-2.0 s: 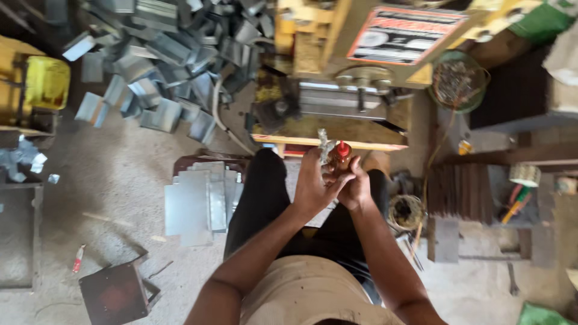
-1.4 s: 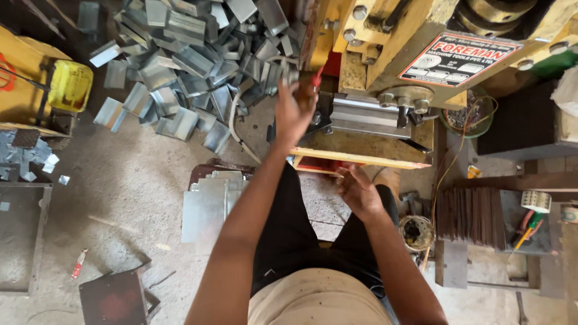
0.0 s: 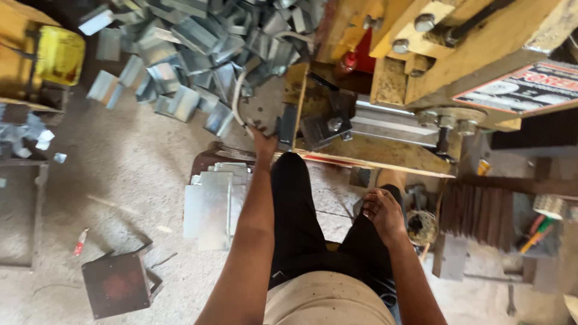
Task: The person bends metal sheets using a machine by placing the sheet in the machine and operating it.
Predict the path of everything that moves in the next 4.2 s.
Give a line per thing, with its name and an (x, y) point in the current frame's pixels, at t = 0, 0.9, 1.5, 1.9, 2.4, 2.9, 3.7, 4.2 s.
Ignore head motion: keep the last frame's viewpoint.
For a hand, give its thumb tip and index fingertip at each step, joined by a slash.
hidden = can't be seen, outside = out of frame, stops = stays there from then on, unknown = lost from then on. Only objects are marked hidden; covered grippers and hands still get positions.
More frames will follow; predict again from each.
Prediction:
small grey rag: (256, 129) (244, 155) hidden hidden hidden hidden hidden hidden
left hand: (275, 134)/(251, 119) (255, 163)/(243, 146) (206, 220)/(177, 213) (206, 212)/(174, 205) (250, 224)/(231, 200) (252, 224)/(233, 197) (246, 194)/(217, 175) unknown
right hand: (381, 193)/(375, 193) (383, 201)/(374, 199) (377, 217)/(369, 216) (375, 213)/(367, 212) (357, 210)/(351, 213) (347, 198)/(341, 200) (294, 193)/(294, 198) unknown

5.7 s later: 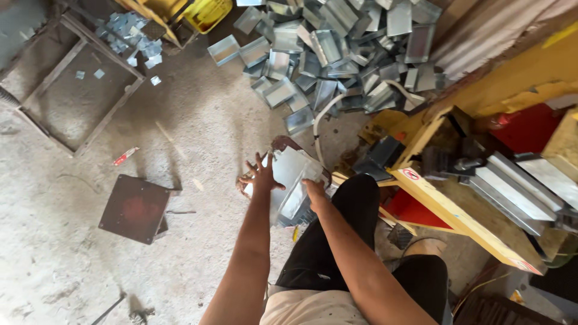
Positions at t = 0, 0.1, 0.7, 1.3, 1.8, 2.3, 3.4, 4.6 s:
notched galvanized metal sheet: (282, 179) (284, 181) (286, 172) (286, 173) (287, 169) (286, 167) (298, 164) (444, 217)
left hand: (285, 191)/(270, 153) (284, 191)/(269, 154) (284, 180)/(260, 157) (277, 179)/(258, 160) (285, 179)/(265, 163) (288, 182)/(267, 161) (279, 169)/(259, 160) (292, 198)/(280, 171)
right hand: (300, 178)/(315, 177) (298, 181)/(310, 182) (303, 185)/(312, 170) (308, 184)/(317, 170) (312, 176)/(319, 171) (313, 175)/(315, 172) (315, 161)/(318, 156) (469, 237)/(478, 228)

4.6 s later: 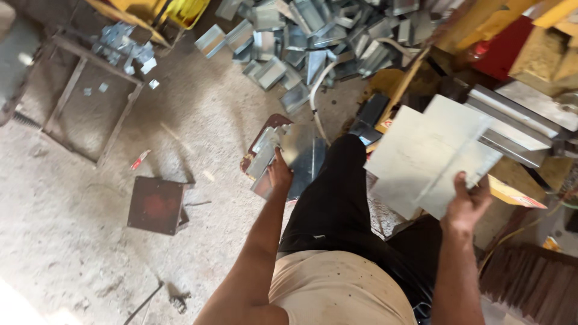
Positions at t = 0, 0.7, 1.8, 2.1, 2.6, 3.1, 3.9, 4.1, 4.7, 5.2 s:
notched galvanized metal sheet: (432, 158) (420, 150) (402, 144) (418, 158) (456, 165) (478, 145) (474, 148) (475, 146) (481, 144) (462, 147)
notched galvanized metal sheet: (287, 159) (278, 164) (264, 153) (268, 143) (287, 152) stops
left hand: (291, 172)/(275, 147) (269, 174)/(228, 171) (245, 152)/(216, 148) (295, 133)/(289, 126) (426, 151)/(426, 143) (437, 139)/(432, 139) (416, 132)/(422, 144) (409, 126)/(420, 141) (423, 126)/(440, 131) (438, 167)/(435, 162)
right hand: (458, 173)/(467, 163) (450, 164)/(458, 157) (431, 158)/(437, 147) (453, 176)/(455, 169) (479, 194)/(479, 182) (513, 182)/(521, 170) (539, 182)/(519, 167) (547, 185)/(521, 169) (532, 161)/(520, 155) (522, 225)/(503, 219)

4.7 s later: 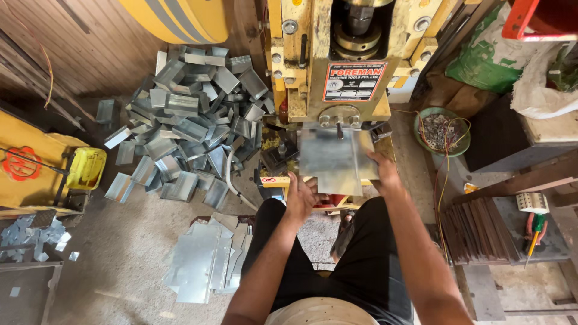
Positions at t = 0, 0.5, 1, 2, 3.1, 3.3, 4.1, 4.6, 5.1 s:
notched galvanized metal sheet: (337, 160) (333, 167) (335, 164) (343, 155) (338, 156) (334, 154) (337, 153) (338, 141) (347, 162)
left hand: (286, 174)/(308, 167) (326, 191)/(328, 187) (305, 183)/(306, 183) (284, 170)/(311, 168) (314, 183)/(304, 172) (307, 182)/(300, 172) (324, 196)/(324, 196) (339, 156)/(347, 161) (278, 168)/(310, 168)
right hand: (375, 151)/(369, 150) (401, 199)/(391, 201) (383, 178)/(362, 181) (394, 151)/(368, 152) (345, 189)/(339, 191) (348, 183)/(347, 181) (349, 176)/(349, 176) (387, 179)/(365, 179) (376, 166)/(374, 153)

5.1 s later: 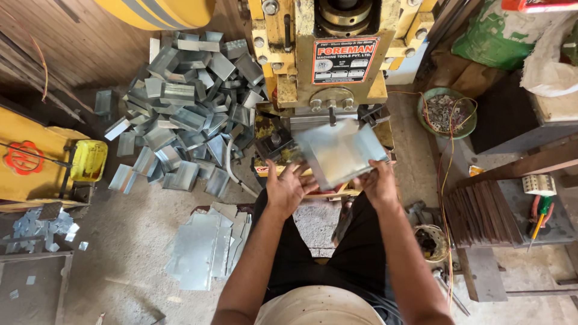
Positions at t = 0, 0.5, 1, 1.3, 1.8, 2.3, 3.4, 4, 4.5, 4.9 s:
notched galvanized metal sheet: (341, 153) (329, 139) (332, 130) (335, 134) (307, 194) (187, 179) hidden hidden hidden hidden
notched galvanized metal sheet: (197, 250) (197, 250) (197, 250) (197, 250) (197, 250) (197, 250) (204, 250) (204, 254) (206, 250) (209, 243)
left hand: (271, 160)/(304, 159) (308, 160)/(290, 148) (312, 151)/(289, 140) (317, 158)/(290, 136) (275, 203)/(274, 201) (175, 200)/(197, 197) (186, 267)/(168, 275) (182, 278)/(176, 276) (202, 265)/(178, 260) (209, 252)/(182, 240)
right hand: (370, 156)/(369, 142) (342, 157)/(359, 135) (345, 148)/(365, 131) (362, 145)/(360, 133) (337, 198)/(341, 180) (311, 220)/(305, 217) (349, 202)/(342, 200) (343, 201)/(337, 199) (346, 206)/(341, 205) (346, 205)/(340, 203)

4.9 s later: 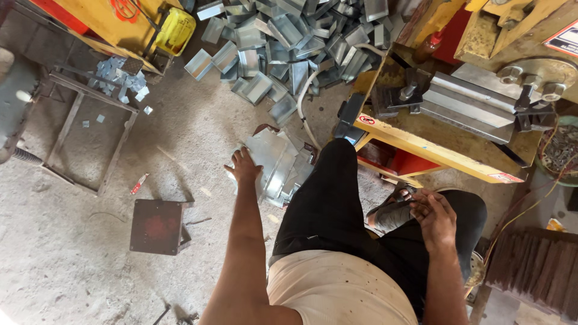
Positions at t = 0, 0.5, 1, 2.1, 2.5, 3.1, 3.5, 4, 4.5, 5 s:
notched galvanized metal sheet: (269, 163) (272, 168) (410, 157) (455, 135) (454, 129) (453, 147) (451, 129) (454, 126) (467, 114) (461, 130)
left hand: (261, 170)/(242, 148) (265, 157)/(257, 146) (375, 131)/(371, 119) (400, 127)/(401, 135) (395, 113)/(405, 116) (427, 145)/(417, 131) (409, 134)/(401, 128) (405, 121)/(401, 120) (386, 107)/(411, 126) (426, 138)/(421, 136)
right hand: (432, 197)/(424, 192) (415, 188)/(407, 183) (418, 208)/(415, 199) (520, 165)/(494, 155) (508, 143)/(498, 138) (506, 202)/(497, 195) (493, 177)/(468, 167) (524, 172)/(474, 157) (526, 163)/(477, 150) (479, 163)/(465, 154)

